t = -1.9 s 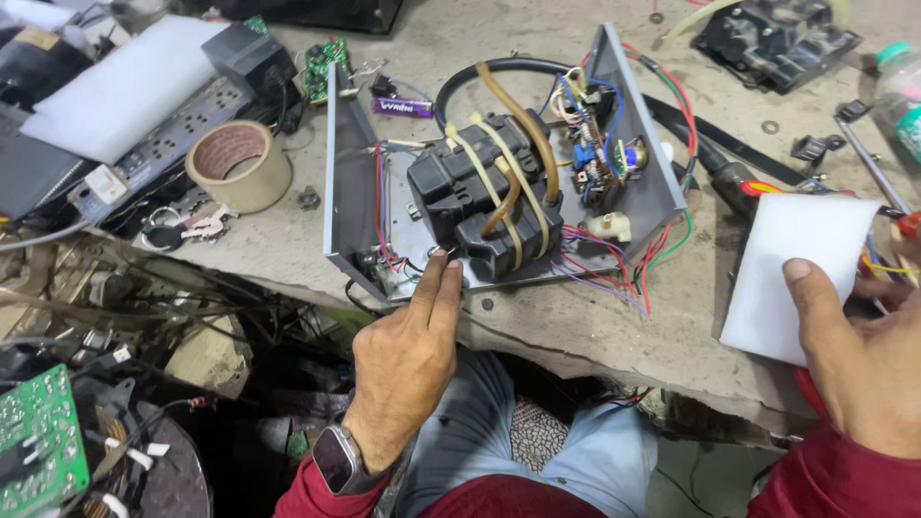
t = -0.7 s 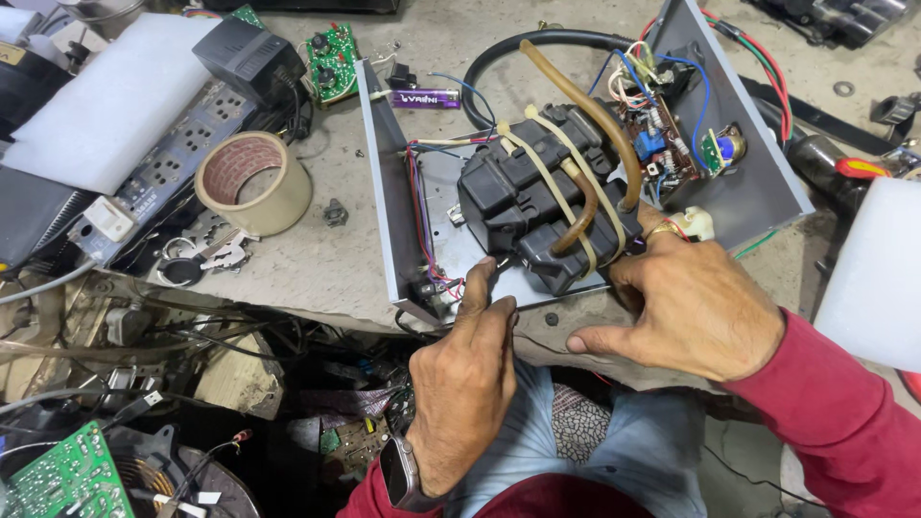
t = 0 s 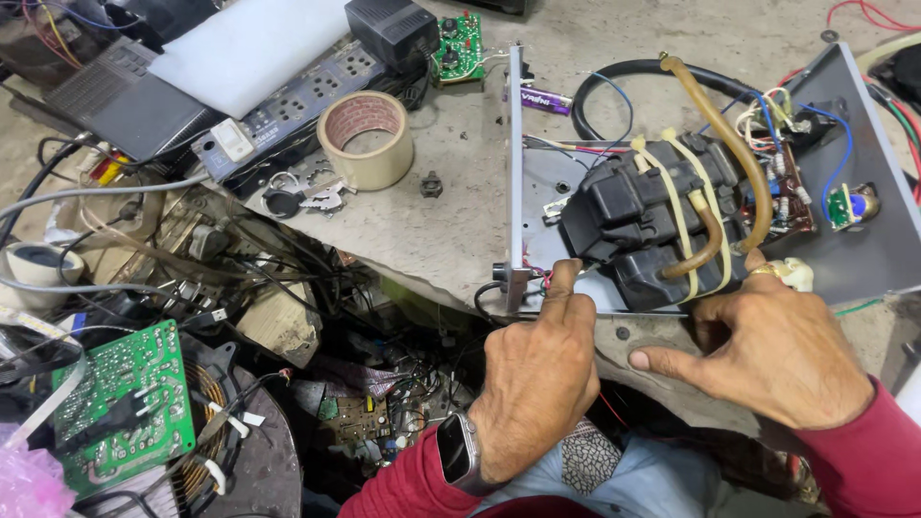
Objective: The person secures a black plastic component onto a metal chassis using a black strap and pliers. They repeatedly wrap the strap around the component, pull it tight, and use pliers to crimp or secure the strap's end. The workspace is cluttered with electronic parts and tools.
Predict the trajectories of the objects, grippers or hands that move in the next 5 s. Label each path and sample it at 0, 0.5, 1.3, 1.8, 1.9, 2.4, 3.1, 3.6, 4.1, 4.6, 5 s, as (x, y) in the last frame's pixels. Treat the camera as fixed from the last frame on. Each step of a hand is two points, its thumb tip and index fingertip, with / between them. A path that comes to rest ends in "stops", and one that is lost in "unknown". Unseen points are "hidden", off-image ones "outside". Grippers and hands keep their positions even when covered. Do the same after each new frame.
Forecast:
small white foam pad: outside outside outside outside outside outside outside outside (649, 478) (573, 460) (609, 486)
left hand: (573, 349)/(569, 320) (585, 338)/(571, 331) (590, 343)/(576, 323) (596, 431)/(592, 421) (588, 435)/(584, 425) (580, 472)/(562, 463) (473, 466)/(464, 450) outside (621, 499)/(627, 451) (556, 467)/(564, 421) (609, 489)/(607, 441)
right hand: (639, 365)/(716, 352) (632, 376)/(706, 346) (673, 367)/(725, 329) outside outside (850, 356)/(914, 348) outside outside outside outside outside

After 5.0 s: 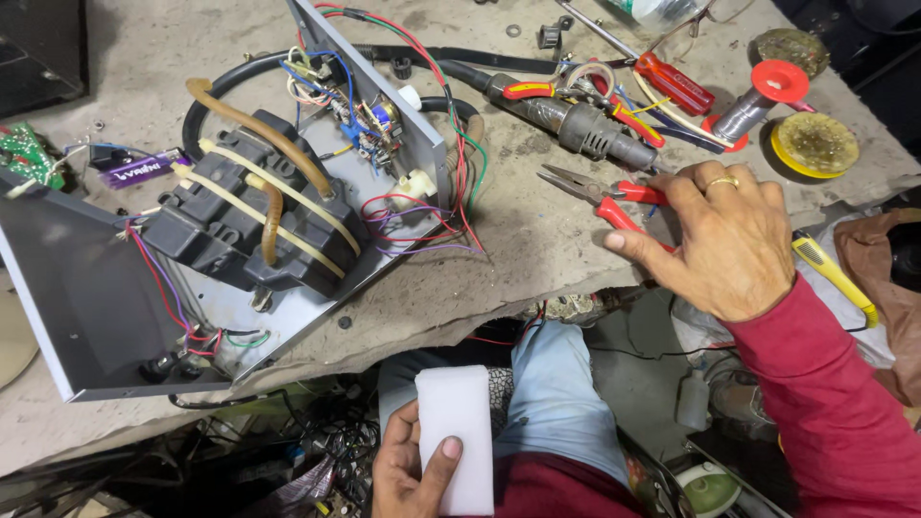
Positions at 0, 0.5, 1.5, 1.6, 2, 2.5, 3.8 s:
small white foam pad: (456, 436) (500, 412) (572, 205) (570, 205) (657, 371) hidden (578, 117)
black plastic pump with tubes and zip ties: (259, 210) (259, 210) (259, 210) (259, 210) (259, 210) (259, 210) (228, 234)
left hand: (453, 440)/(437, 401) (487, 430)/(469, 379) (537, 274)/(546, 225) (537, 281)/(549, 228) (602, 390)/(609, 367) (211, 225)/(151, 167) (159, 303)/(208, 153)
right hand: (614, 244)/(664, 187) (531, 405)/(524, 321) (851, 316)/(787, 300) (835, 307)/(791, 292) (735, 313)/(717, 334) (672, 210)/(661, 210) (610, 204)/(613, 196)

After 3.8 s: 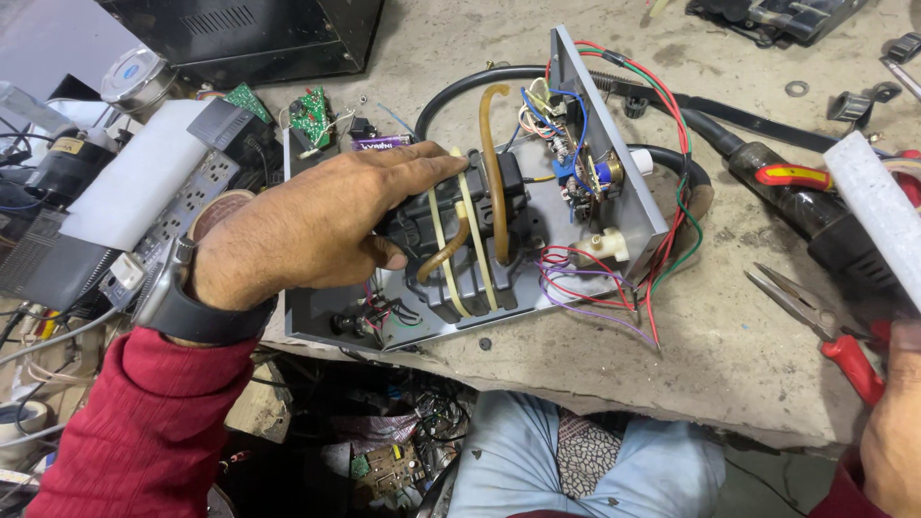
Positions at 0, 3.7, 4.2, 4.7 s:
small white foam pad: (881, 209) (787, 291) (755, 288) (755, 288)
black metal strap bracket: (741, 118) (741, 118) (743, 79) outside
right hand: (880, 332)/(888, 323) (878, 369)/(864, 282) (827, 108)/(834, 88) (815, 25)/(808, 14)

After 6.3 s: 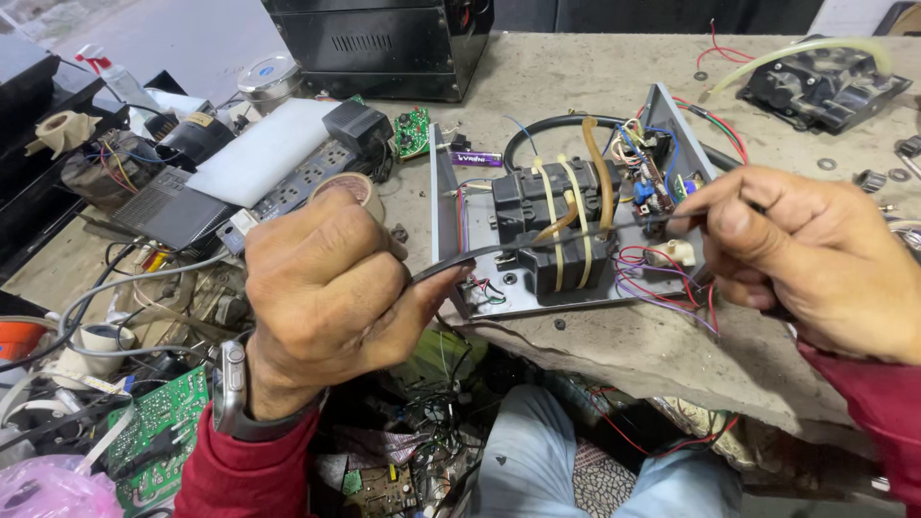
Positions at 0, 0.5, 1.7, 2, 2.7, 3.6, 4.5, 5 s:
black metal strap bracket: (554, 239) (577, 209) (495, 190) (481, 180) (490, 183) (526, 183) (541, 181) (556, 177)
left hand: (462, 267)/(388, 292) (426, 230)/(440, 204) (373, 245)/(360, 187) (362, 212)/(367, 171) (406, 224)/(399, 192) (418, 215)/(422, 187) (428, 222)/(449, 179) (406, 221)/(456, 177)
right hand: (728, 209)/(690, 224) (752, 182)/(702, 183) (646, 180)/(611, 161) (597, 173)/(569, 154) (609, 165)/(588, 145) (636, 225)/(659, 187) (633, 213)/(668, 193) (635, 214)/(699, 175)

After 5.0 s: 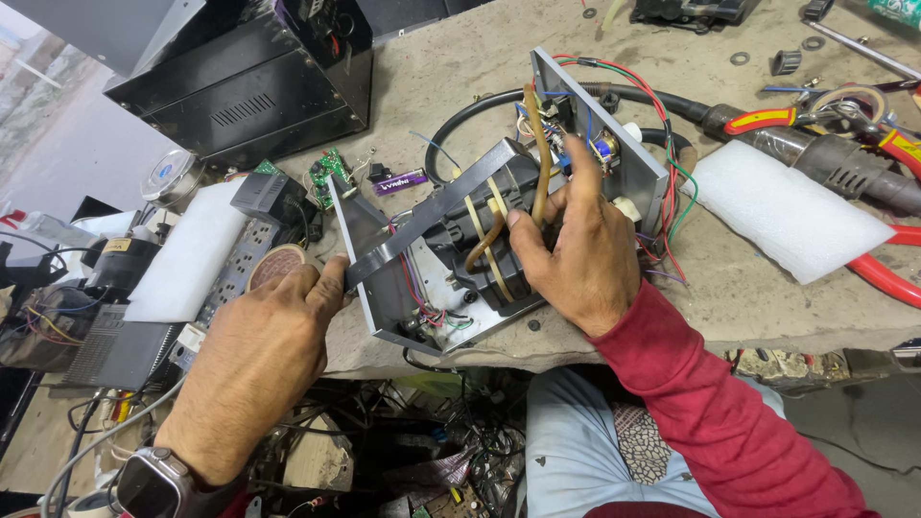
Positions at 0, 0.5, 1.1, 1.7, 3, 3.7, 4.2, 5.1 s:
black metal strap bracket: (432, 209) (428, 230) (426, 241) (388, 268) (361, 303) (418, 252) stops
left hand: (301, 317)/(335, 250) (323, 307)/(324, 270) (329, 333)/(338, 313) (355, 296)/(361, 282) (334, 313)/(331, 330) (345, 301)/(339, 327) stops
right hand: (519, 215)/(564, 151) (490, 232)/(540, 246) (485, 244)/(527, 165) (400, 261)/(403, 228) (390, 292)/(364, 266) (523, 198)/(503, 177) (516, 197)/(507, 183) (513, 196)/(489, 178)

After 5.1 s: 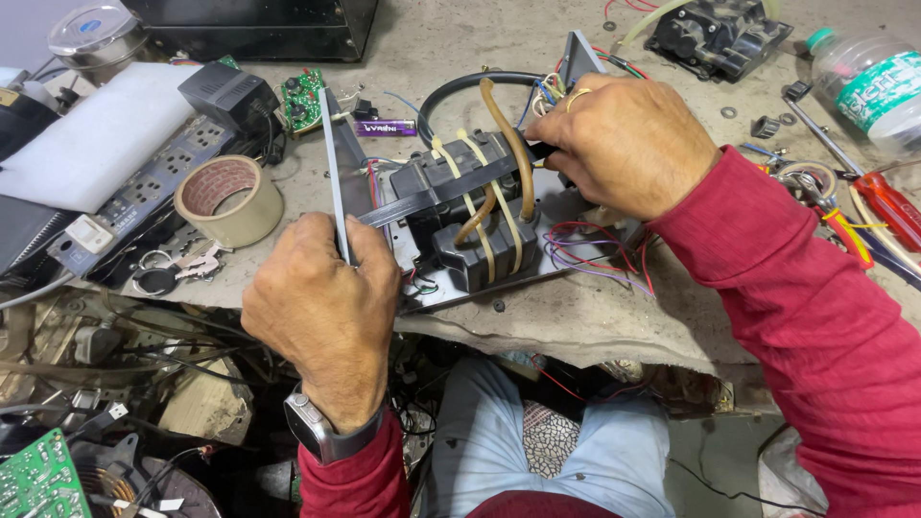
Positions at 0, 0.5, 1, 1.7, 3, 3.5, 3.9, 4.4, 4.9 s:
black metal strap bracket: (449, 190) (444, 196) (454, 195) (444, 197) (430, 206) (454, 197) (458, 196) (473, 190) (466, 191)
left hand: (351, 224)/(338, 250) (350, 223)/(335, 251) (348, 224)/(330, 253) (348, 225)/(330, 255) (339, 228)/(326, 257) (338, 226)/(323, 259) (335, 229)/(319, 259) (337, 227)/(317, 254) (385, 221)/(326, 163)
right hand: (554, 161)/(535, 136) (527, 181)/(478, 104) (534, 197)/(488, 109) (520, 261)/(440, 89) (517, 264)/(438, 96) (548, 216)/(476, 65) (570, 175)/(542, 103) (578, 176)/(559, 149) (563, 188)/(554, 156)

